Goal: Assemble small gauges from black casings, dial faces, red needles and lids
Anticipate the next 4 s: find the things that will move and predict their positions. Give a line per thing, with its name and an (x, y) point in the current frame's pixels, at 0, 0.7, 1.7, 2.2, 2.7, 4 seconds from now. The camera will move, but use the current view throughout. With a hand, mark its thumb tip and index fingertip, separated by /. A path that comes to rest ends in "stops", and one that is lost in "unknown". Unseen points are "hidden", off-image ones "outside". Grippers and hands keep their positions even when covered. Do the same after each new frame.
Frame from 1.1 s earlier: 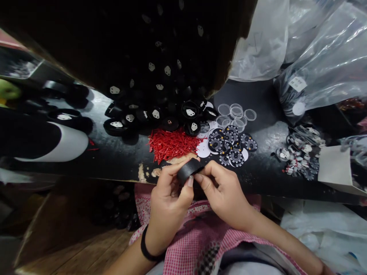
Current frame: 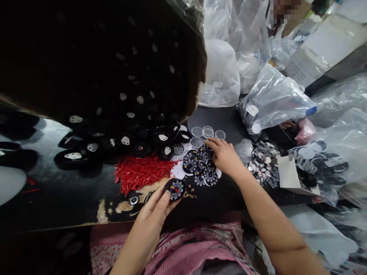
black gauge casing with dial face: (174, 189) (173, 187) (175, 193) (159, 201) hidden hidden
black round casing: (166, 152) (166, 152) (166, 152) (166, 152) (171, 154) (156, 184)
clear round lid: (197, 143) (206, 153) (176, 195) (160, 203) hidden hidden
left hand: (167, 188)/(171, 177) (165, 183)/(175, 177) (180, 196)/(182, 181) (163, 204)/(164, 189) (105, 218)/(115, 201) (146, 182)/(158, 172)
right hand: (216, 152)/(205, 141) (207, 157)/(201, 149) (177, 169)/(180, 185) (164, 168)/(168, 181) (164, 166)/(166, 145) (174, 185)/(173, 186)

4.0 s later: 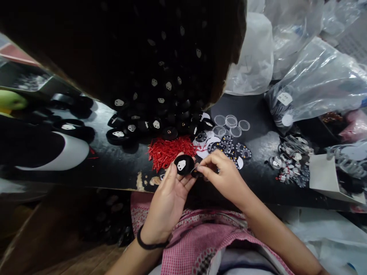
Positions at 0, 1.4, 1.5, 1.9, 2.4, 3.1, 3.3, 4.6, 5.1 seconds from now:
black round casing: (183, 164) (178, 168) (174, 168) (174, 166) (184, 162) (188, 167) (187, 166) (192, 165) (192, 175)
black printed dial face: hidden (179, 168) (175, 168) (175, 166) (186, 163) (189, 167) (188, 166) (193, 165) (193, 176)
clear round lid: hidden hidden hidden hidden hidden hidden hidden (193, 164) (193, 176)
left hand: (176, 161)/(185, 154) (175, 169)/(176, 160) (173, 167)/(177, 161) (171, 166)/(177, 160) (187, 167)/(185, 157) (189, 172)/(188, 160) (186, 172)/(187, 158) (193, 161)/(196, 154) (195, 174)/(195, 163)
right hand: (199, 167)/(198, 168) (190, 164)/(194, 166) (191, 164)/(195, 167) (193, 165)/(195, 166) (191, 166)/(192, 171) (193, 172)/(197, 176) (193, 169)/(193, 169) (199, 164)/(189, 151) (190, 151)/(196, 165)

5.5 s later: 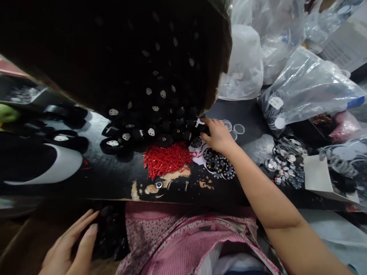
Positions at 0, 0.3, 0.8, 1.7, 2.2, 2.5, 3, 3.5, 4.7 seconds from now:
black round casing: (204, 129) (206, 129) (177, 170) (191, 172) (195, 177) (193, 187) (171, 179) (165, 172) (183, 174)
black printed dial face: hidden hidden hidden (196, 174) (198, 179) (195, 188) (173, 179) (166, 171) (185, 175)
right hand: (202, 133)/(201, 120) (203, 131)/(201, 124) (195, 179)/(195, 159) (198, 168)/(200, 167) (199, 170)/(203, 171) (202, 184)/(197, 178) (186, 168)/(188, 171) (190, 170)/(193, 174) (189, 177)/(187, 175)

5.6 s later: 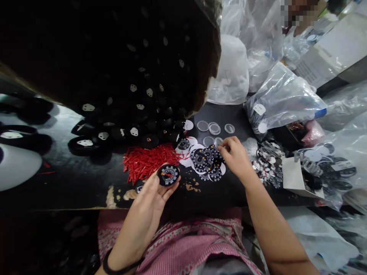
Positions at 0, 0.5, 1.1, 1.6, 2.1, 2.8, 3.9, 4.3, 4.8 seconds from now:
black round casing: (168, 175) (174, 177) (159, 198) hidden hidden hidden hidden hidden hidden
black round casing: (83, 145) (83, 145) (83, 145) (83, 145) (116, 157) (163, 174) (179, 176) (181, 178) (172, 197)
black printed dial face: (169, 176) (174, 178) (160, 200) hidden hidden hidden hidden hidden hidden
black printed dial face: hidden hidden hidden hidden (198, 160) (190, 177) (183, 180) (184, 180) (158, 188)
clear round lid: (219, 143) (173, 177) (158, 201) hidden hidden hidden hidden hidden hidden
left hand: (160, 176)/(168, 169) (165, 173)/(174, 169) (152, 204)/(156, 188) (68, 152)/(68, 147) unknown
right hand: (218, 146)/(218, 148) (183, 173)/(172, 164) (168, 170)/(172, 183) (160, 195)/(161, 202) (200, 162)/(200, 153) (190, 175)/(183, 165) (186, 171)/(187, 171) (187, 172)/(188, 173) (184, 195)/(174, 187)

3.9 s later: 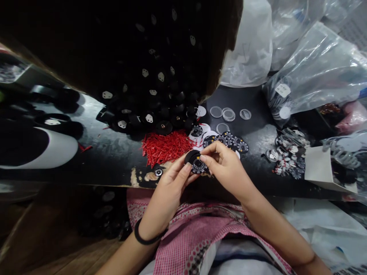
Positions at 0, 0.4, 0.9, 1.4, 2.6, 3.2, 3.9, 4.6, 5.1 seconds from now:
black round casing: (194, 160) (196, 162) (188, 179) (148, 177) (184, 160) (181, 164) (189, 158) (191, 156) (189, 153)
black printed dial face: (199, 164) (200, 165) (175, 171) (150, 176) (185, 161) (187, 161) (189, 161) (191, 157) (190, 154)
red needle: hidden hidden hidden hidden (187, 163) (188, 161) (190, 159) (191, 156) hidden
clear round lid: (222, 129) (222, 129) (222, 129) (222, 129) (222, 129) (222, 129) (222, 129) (222, 129) (190, 152)
left hand: (190, 162)/(193, 153) (193, 164)/(197, 155) (194, 182)/(193, 171) (152, 175)/(156, 167) (186, 164)/(185, 154) (185, 171)/(182, 162) (188, 162)/(189, 153) (186, 153)/(193, 153) (189, 152)/(193, 151)
right hand: (201, 156)/(203, 156) (203, 157)/(204, 158) (200, 179)/(190, 170) (175, 164)/(176, 164) (190, 163)/(191, 169) (190, 168)/(197, 179) (194, 161)/(194, 163) (224, 127)/(221, 119) (196, 168)/(188, 160)

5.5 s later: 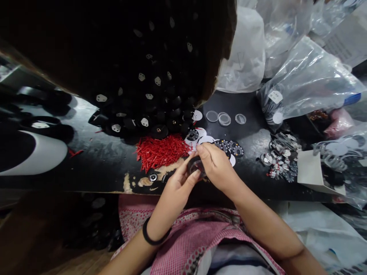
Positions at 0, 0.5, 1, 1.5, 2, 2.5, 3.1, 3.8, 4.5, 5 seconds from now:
black round casing: hidden hidden hidden (193, 157) (187, 164) (193, 172) (176, 167) (188, 166) (169, 176) (163, 168)
black printed dial face: hidden hidden hidden hidden hidden hidden (208, 152) (191, 170) (170, 176) (164, 168)
left hand: (199, 168)/(197, 152) (202, 176)/(201, 163) unknown
right hand: (198, 147)/(197, 158) (191, 152)/(198, 167) (184, 134)/(188, 119) (201, 158)/(197, 146) (192, 183)/(183, 180) (188, 200)/(188, 206) (207, 153)/(205, 144) (193, 163)/(195, 162) (190, 154)/(191, 154) (181, 158)/(186, 155)

